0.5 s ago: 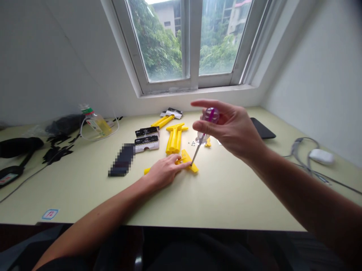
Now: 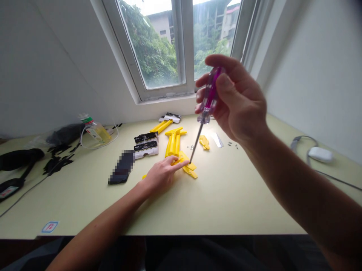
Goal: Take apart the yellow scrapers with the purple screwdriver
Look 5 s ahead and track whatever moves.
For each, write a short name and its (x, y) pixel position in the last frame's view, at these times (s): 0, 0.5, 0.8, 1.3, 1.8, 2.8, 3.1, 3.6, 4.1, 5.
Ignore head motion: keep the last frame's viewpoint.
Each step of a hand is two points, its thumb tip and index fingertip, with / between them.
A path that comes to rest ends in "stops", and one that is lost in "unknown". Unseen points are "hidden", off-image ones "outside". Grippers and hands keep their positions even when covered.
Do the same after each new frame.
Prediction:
purple screwdriver: (204, 118) (204, 163) (235, 155) (238, 157) (265, 148) (242, 173) (241, 171) (229, 158) (200, 159) (203, 139)
yellow scraper: (175, 164) (167, 164) (163, 167) (164, 166) (164, 166) (165, 168) (164, 168) (165, 169) (171, 168) (181, 169)
yellow scraper clamp plate: (189, 171) (189, 171) (183, 169) (189, 173) (197, 146) (203, 142) stops
left hand: (172, 169)/(188, 164) (167, 168)/(179, 164) (165, 172)/(175, 167) (164, 172)/(175, 167) (165, 172)/(175, 168) (163, 174)/(177, 170) (164, 173)/(176, 169) (165, 173)/(177, 169) (170, 172)/(182, 168) (195, 160)/(195, 154)
right hand: (217, 76)/(207, 65) (201, 173)/(196, 166) (194, 182)/(179, 166) (197, 186)/(184, 169) (201, 159)/(194, 144) (204, 195)/(191, 179) (200, 192)/(191, 173) (188, 167)/(190, 155) (188, 165)/(189, 160) (195, 149)/(193, 148)

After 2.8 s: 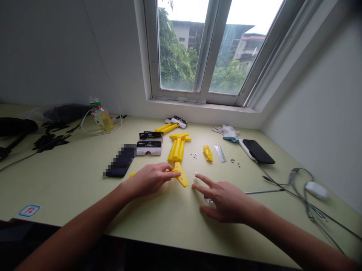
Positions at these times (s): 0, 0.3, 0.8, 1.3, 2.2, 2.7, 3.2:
purple screwdriver: (248, 193) (247, 192) (234, 175) (208, 171) (214, 151) (228, 169) (230, 174)
yellow scraper: (168, 172) (168, 171) (168, 172) (174, 173) (186, 176) (200, 172) (187, 175)
left hand: (166, 177)/(181, 177) (167, 176)/(180, 175) (169, 177)/(181, 175) (174, 177)/(187, 176) (202, 170)/(201, 164) (202, 178)/(206, 173) outside/(274, 268)
right hand: (204, 209)/(192, 188) (201, 204)/(193, 182) (192, 176)/(194, 164) (196, 174)/(195, 168) (205, 159)/(203, 158) (223, 170)/(219, 172) (228, 174)/(225, 173)

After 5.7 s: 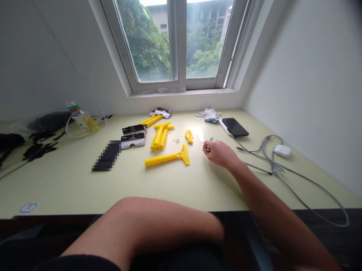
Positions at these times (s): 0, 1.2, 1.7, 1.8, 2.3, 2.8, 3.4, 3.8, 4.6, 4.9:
purple screwdriver: (209, 149) (215, 145) (265, 113) (255, 119) (230, 137) (196, 150) (197, 148) (245, 141) (220, 135) (219, 136)
yellow scraper: (169, 158) (169, 158) (169, 158) (169, 158) (177, 158) (171, 155) (152, 141) (140, 134) (166, 137) (166, 137)
right hand: (206, 150)/(205, 152) (210, 145)/(210, 147) (248, 107)/(249, 109) unknown

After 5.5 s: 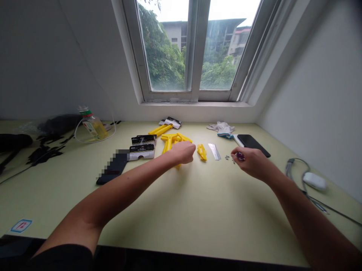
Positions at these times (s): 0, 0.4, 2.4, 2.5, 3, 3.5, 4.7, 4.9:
purple screwdriver: (241, 156) (241, 157) (226, 160) (226, 162) (218, 146) (224, 145) (266, 135) (261, 136)
yellow scraper: (182, 143) (180, 151) stops
yellow scraper: (164, 130) (164, 130) (167, 124) (162, 125) (170, 147) (178, 154) (218, 122) (213, 127)
black and white cardboard sleeve: (173, 123) (173, 123) (176, 121) (175, 122) (181, 131) (192, 139) (144, 149) (144, 146)
right hand: (233, 156)/(232, 157) (233, 157)/(233, 157) (198, 159)/(195, 156) (198, 156)/(195, 152) (194, 126)/(194, 132) (197, 129)/(203, 137) (244, 103)/(244, 110) (238, 106)/(237, 114)

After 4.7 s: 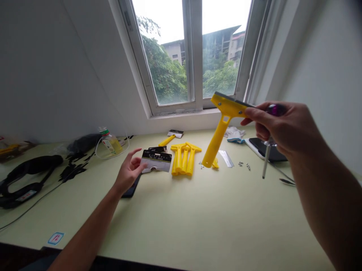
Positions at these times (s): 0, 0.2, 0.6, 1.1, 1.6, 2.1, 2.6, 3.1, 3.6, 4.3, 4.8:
purple screwdriver: (270, 140) (265, 141) (255, 148) (219, 148) (237, 153) (234, 157) (211, 160) (207, 155) stops
yellow scraper: (221, 130) (217, 136) (210, 148) (206, 180) (192, 180) (194, 195) (195, 197) (194, 196) (195, 196) (195, 196) (191, 197)
left hand: (149, 164)/(146, 153) (148, 156)/(146, 149) (148, 157)/(148, 154) (150, 158)/(151, 157) (198, 177)/(201, 178) (198, 204)/(199, 192) (197, 201)/(204, 194) (197, 201)/(203, 195) (198, 201)/(203, 195) (196, 201)/(203, 195) (209, 179)/(212, 180)
right hand: (242, 111)/(245, 117) (237, 115)/(239, 121) (224, 125)/(227, 133) (203, 155)/(210, 160) (207, 146)/(211, 151) (243, 118)/(257, 135) (209, 133)/(221, 143) (198, 133)/(206, 141) (206, 138)/(218, 140) (208, 144)/(206, 141) (199, 136)/(209, 138)

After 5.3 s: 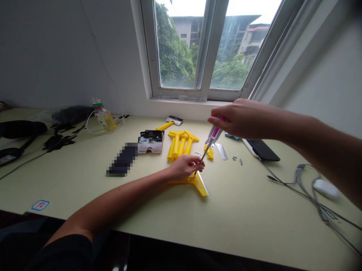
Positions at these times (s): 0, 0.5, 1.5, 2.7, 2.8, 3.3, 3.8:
purple screwdriver: (210, 141) (207, 140) (204, 140) (212, 145) (213, 145) (208, 143) (218, 138)
right hand: (211, 128)/(215, 129) (211, 135)/(205, 129) (207, 128)/(205, 123) (205, 129)/(206, 126) (210, 130)/(208, 130) (214, 135)/(197, 130) (223, 123)/(215, 113)

